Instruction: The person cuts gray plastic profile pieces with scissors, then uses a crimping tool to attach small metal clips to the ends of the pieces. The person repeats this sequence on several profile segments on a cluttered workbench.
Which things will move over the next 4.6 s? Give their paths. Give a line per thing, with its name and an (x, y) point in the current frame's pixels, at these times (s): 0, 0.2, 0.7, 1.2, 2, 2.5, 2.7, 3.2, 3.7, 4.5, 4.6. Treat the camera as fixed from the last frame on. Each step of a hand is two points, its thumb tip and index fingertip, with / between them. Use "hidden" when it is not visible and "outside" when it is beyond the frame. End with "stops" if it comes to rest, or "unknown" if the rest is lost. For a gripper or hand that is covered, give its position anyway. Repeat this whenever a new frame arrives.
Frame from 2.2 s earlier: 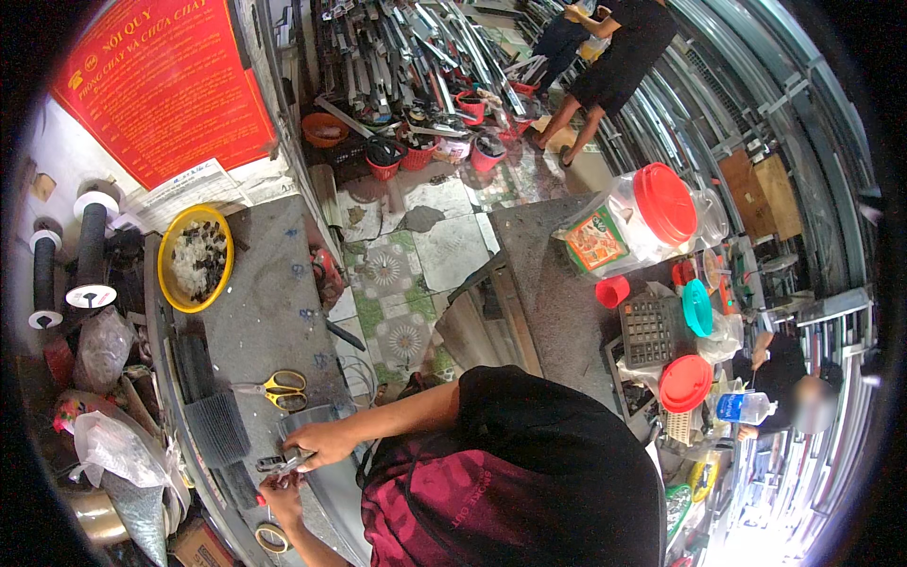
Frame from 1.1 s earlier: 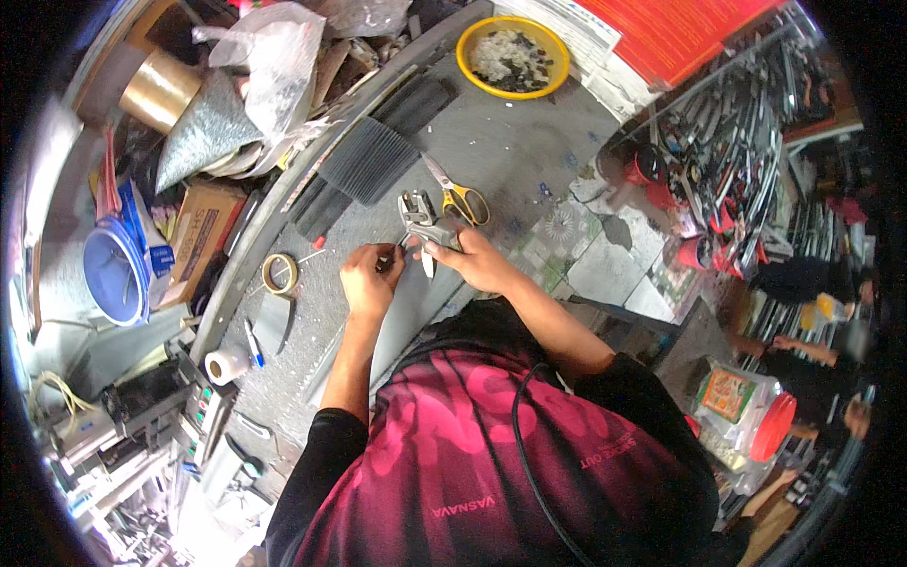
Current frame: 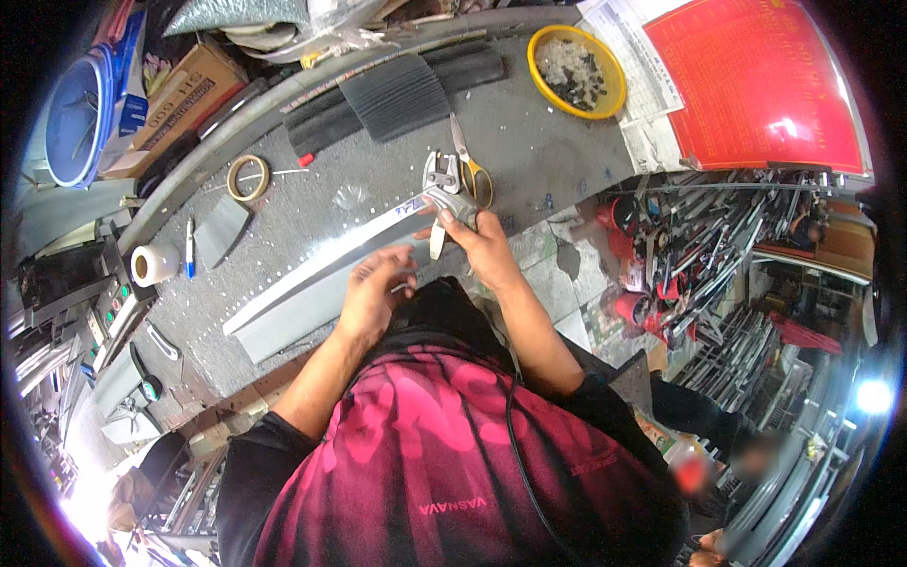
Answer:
dark gray crimping pliers: (448, 196) (458, 214) (455, 263) (448, 270) (448, 268) (462, 256) (475, 245) (497, 198) (543, 178) hidden hidden
long gray pleated profile piece: (333, 272) (335, 281) (346, 277) (353, 277) (354, 275) (352, 279) (357, 256) (355, 266) (353, 266) (386, 239) (386, 239)
left hand: (401, 257)/(407, 253) (390, 241)/(399, 240) (403, 237)/(407, 238) (405, 251)/(408, 247) (404, 249)/(413, 249) (414, 230)/(423, 238) (417, 201)/(430, 207) (400, 212)/(414, 215) (413, 210)/(429, 214) (146, 407)/(128, 411) (149, 416)/(136, 410)
right hand: (442, 216)/(427, 204) (452, 231)/(436, 218) (449, 283)/(464, 259) (440, 283)/(451, 258) (439, 289)/(454, 268) (451, 270)/(453, 256) (480, 258)/(484, 241) (501, 208)/(500, 204) (550, 175)/(570, 160) (484, 145)/(493, 131) (482, 150)/(489, 137)

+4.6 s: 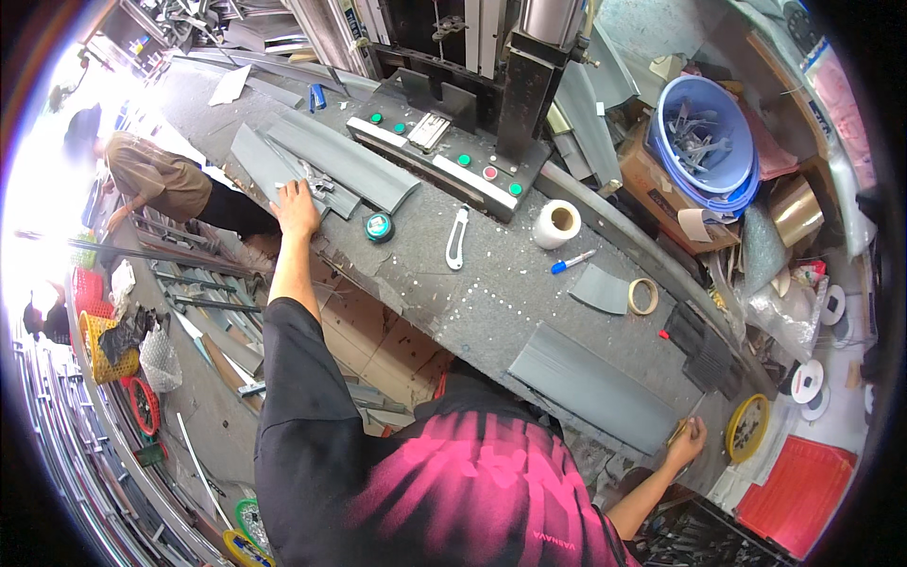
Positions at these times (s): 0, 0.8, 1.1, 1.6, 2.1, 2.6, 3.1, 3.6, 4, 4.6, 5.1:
shiny silver punch pliers: (308, 179) (539, 310) (619, 413) (640, 474) (642, 454) (677, 434) (683, 431) (685, 453) (658, 462) (648, 454) (646, 451)
long gray pleated profile piece: (595, 390) (595, 390) (595, 390) (584, 393) (581, 384) (577, 373) (594, 386) (585, 398) (600, 397) (611, 400) (616, 401)
left hand: (305, 205)/(302, 183) (521, 322)/(527, 324) (594, 399)/(606, 391) (651, 393)/(649, 385) (645, 387)/(646, 386) (651, 407)/(659, 404) (660, 419)/(672, 417) (652, 420)/(646, 424) (652, 417)/(650, 422) (650, 428)/(647, 433) (648, 427)/(646, 431)
right hand: (693, 420)/(698, 417) (622, 366)/(580, 335) (597, 418)/(587, 395) (623, 466)/(607, 473) (621, 462)/(626, 450) (650, 448)/(659, 424) (655, 446)/(664, 419) (661, 473)/(670, 436) (630, 476)/(638, 458) (624, 461)/(636, 453) (623, 458)/(640, 447)

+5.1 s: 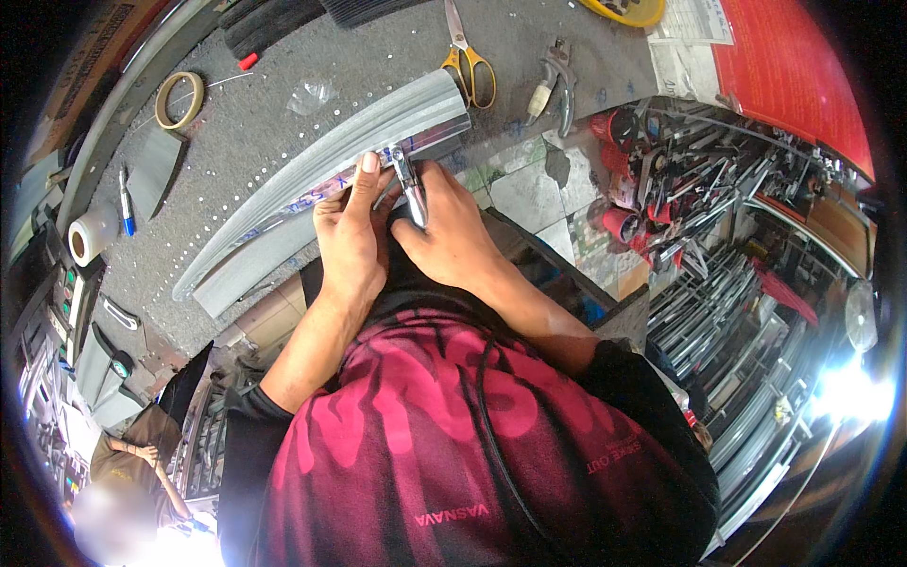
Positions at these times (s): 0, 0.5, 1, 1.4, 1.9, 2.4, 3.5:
shiny silver punch pliers: (408, 186) (410, 186) (409, 183) (408, 181) (576, 145) (407, 159) (285, 253)
long gray pleated profile piece: (305, 184) (303, 187) (303, 186) (301, 187) (295, 199) stops
left hand: (362, 161)/(379, 159) (366, 161)/(378, 159) (363, 161)/(375, 159) (360, 156)/(366, 150) (368, 132)/(382, 139) (218, 215)/(193, 202) (197, 251)/(199, 246)
right hand: (403, 217)/(416, 172) (401, 220)/(417, 179) (399, 211)/(416, 183) (396, 214)/(410, 186) (553, 171)/(548, 148) (396, 202)/(396, 175) (278, 285)/(293, 252)

